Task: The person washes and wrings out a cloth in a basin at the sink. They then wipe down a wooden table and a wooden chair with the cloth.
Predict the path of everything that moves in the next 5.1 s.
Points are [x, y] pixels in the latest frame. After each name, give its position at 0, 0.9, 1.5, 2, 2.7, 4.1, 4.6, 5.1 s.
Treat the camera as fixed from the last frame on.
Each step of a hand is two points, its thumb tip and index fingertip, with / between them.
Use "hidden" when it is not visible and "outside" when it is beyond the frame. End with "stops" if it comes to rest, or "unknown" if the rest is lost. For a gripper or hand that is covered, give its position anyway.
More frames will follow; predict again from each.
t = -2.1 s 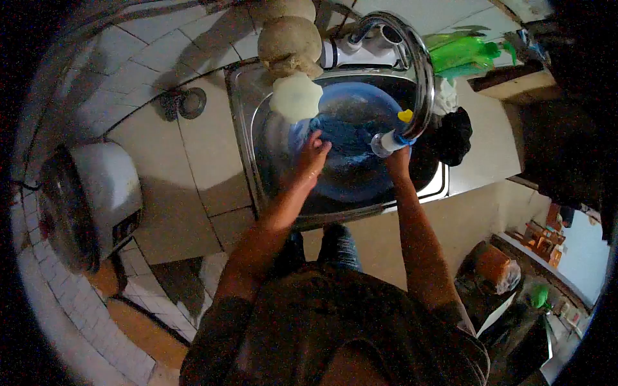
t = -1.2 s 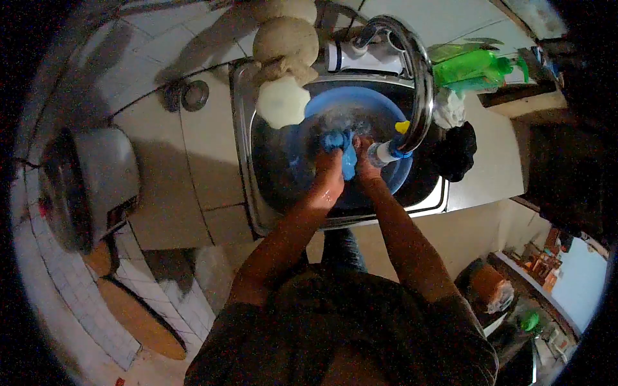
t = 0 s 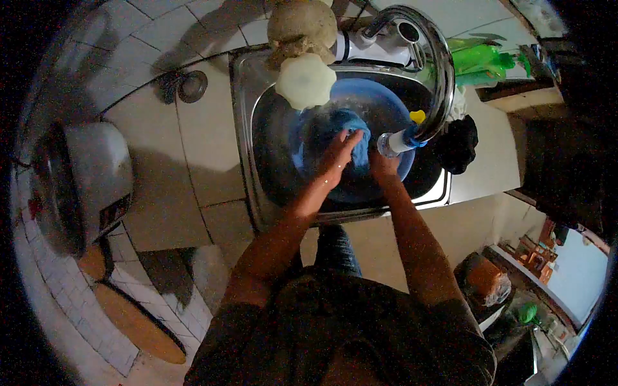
light blue cloth: [350, 136] [333, 154] [333, 130] [330, 151] [350, 151] [342, 140] [355, 136] [336, 135]
left hand: [357, 134]/[348, 128] [319, 122]/[332, 125] [323, 135]/[310, 126] [320, 126]/[334, 127] [317, 113]/[307, 109] [353, 164]/[332, 138] [313, 134]/[301, 116] [332, 155]/[332, 143]
right hand: [369, 144]/[377, 139] [331, 151]/[334, 137] [348, 140]/[355, 124] [336, 150]/[340, 141] [405, 137]/[397, 136] [367, 138]/[369, 137] [438, 147]/[428, 146] [367, 120]/[366, 108]

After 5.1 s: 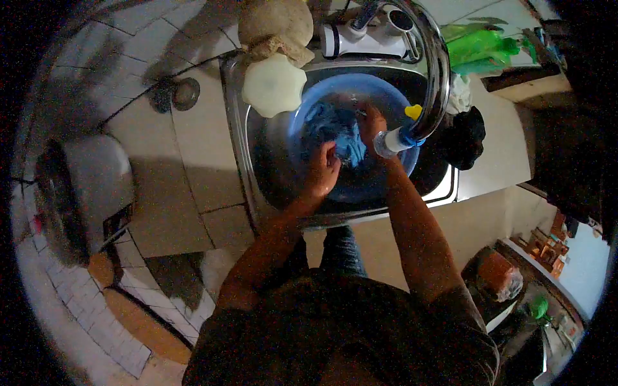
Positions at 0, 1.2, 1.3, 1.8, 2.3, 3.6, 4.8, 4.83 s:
light blue cloth: [336, 133] [400, 176] [394, 170] [343, 130] [344, 123] [342, 130] [345, 134] [346, 134]
left hand: [331, 154]/[331, 141] [347, 209]/[342, 193] [343, 188]/[338, 175] [345, 150]/[347, 126] [344, 138]/[347, 125] [333, 140]/[321, 120] [332, 131]/[317, 112] [332, 134]/[316, 107]
right hand: [368, 115]/[366, 103] [473, 191]/[467, 185] [462, 180]/[458, 174] [360, 128]/[368, 107] [355, 129]/[357, 112] [382, 132]/[386, 118] [376, 131]/[371, 117] [375, 130]/[369, 115]

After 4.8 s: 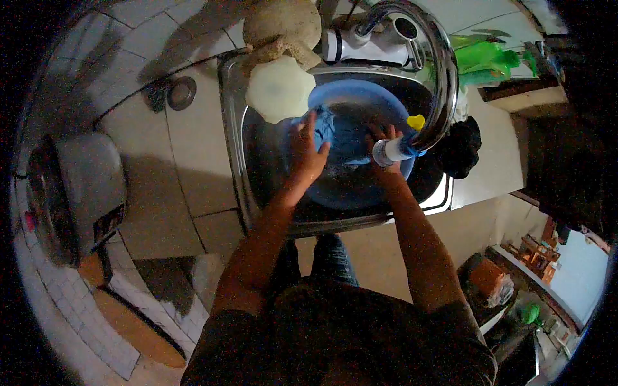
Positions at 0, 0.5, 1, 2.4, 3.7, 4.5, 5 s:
light blue cloth: [342, 141] [339, 130] [328, 137] [352, 167] [329, 138] [384, 189] [351, 149]
left hand: [328, 141]/[313, 113] [325, 132]/[314, 121] [318, 134]/[325, 128] [318, 161]/[320, 154] [355, 157]/[348, 146] [330, 192]/[308, 155] [339, 152]/[338, 124]
right hand: [372, 138]/[366, 122] [353, 134]/[364, 119] [319, 156]/[324, 150] [399, 176]/[400, 166] [350, 155]/[356, 147] [468, 194]/[469, 200] [376, 142]/[381, 129]

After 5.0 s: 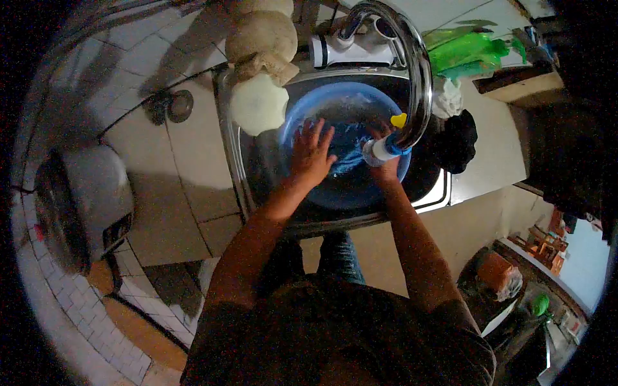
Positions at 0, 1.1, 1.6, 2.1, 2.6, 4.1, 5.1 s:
light blue cloth: [347, 150] [323, 137] [336, 140] [325, 134] [321, 143] [329, 140] [351, 173]
left hand: [335, 154]/[333, 126] [308, 132]/[323, 130] [333, 143]/[329, 128] [318, 126]/[316, 120] [309, 145]/[318, 134] [324, 140]/[327, 135] [326, 151]/[349, 156]
right hand: [371, 141]/[376, 129] [323, 157]/[327, 152] [349, 136]/[350, 138] [322, 152]/[329, 135] [317, 153]/[322, 152] [333, 155]/[342, 139] [366, 165]/[371, 150]

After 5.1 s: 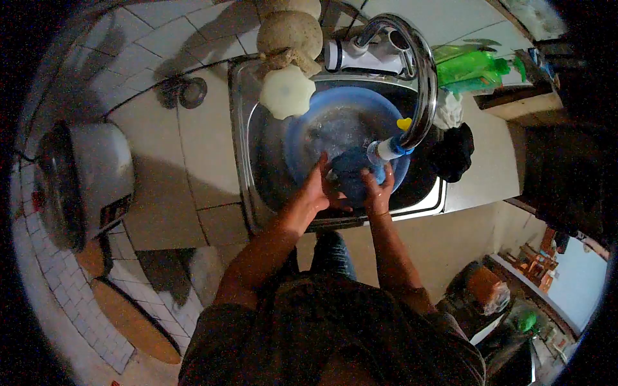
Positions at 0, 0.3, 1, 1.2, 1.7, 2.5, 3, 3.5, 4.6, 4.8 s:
light blue cloth: [352, 174] [351, 177] [354, 171] [346, 167] [329, 189] [352, 187] [342, 186] [332, 204] [427, 280] [462, 287]
left hand: [330, 151]/[351, 158] [341, 158]/[351, 159] [356, 169]/[352, 164] [350, 166]/[343, 159] [323, 169]/[324, 162] [366, 206]/[372, 197] [364, 220]/[365, 215] [359, 209]/[359, 203] [404, 250]/[400, 241] [442, 251]/[446, 248]
right hand: [367, 167]/[373, 154] [346, 188]/[353, 171] [353, 158]/[347, 155] [341, 165]/[343, 151] [328, 192]/[331, 176] [342, 167]/[335, 158] [321, 165]/[321, 171] [314, 186]/[315, 185] [463, 311]/[459, 301] [458, 344]/[457, 340]

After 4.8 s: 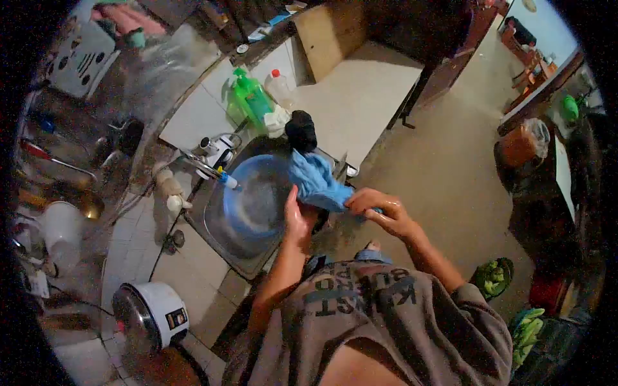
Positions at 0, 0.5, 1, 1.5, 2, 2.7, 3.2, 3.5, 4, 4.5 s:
light blue cloth: [319, 183] [435, 162] [470, 162] [486, 127] [530, 167] [544, 165] [545, 138] [541, 124] [540, 107] [516, 71]
left hand: [299, 185]/[313, 180] [433, 154]/[426, 140] [459, 150]/[459, 156] [490, 116]/[486, 112] [530, 176]/[535, 177] [556, 158]/[556, 161] [544, 128]/[543, 136] [538, 114]/[536, 119] [527, 97]/[524, 100] [509, 68]/[510, 73]
right hand: [363, 211]/[357, 210] [449, 173]/[446, 164] [488, 152]/[479, 143] [495, 153]/[493, 151] [526, 166]/[523, 162] [547, 153]/[547, 154] [548, 127]/[549, 129] [541, 109]/[542, 110] [541, 93]/[543, 93] [518, 62]/[518, 60]

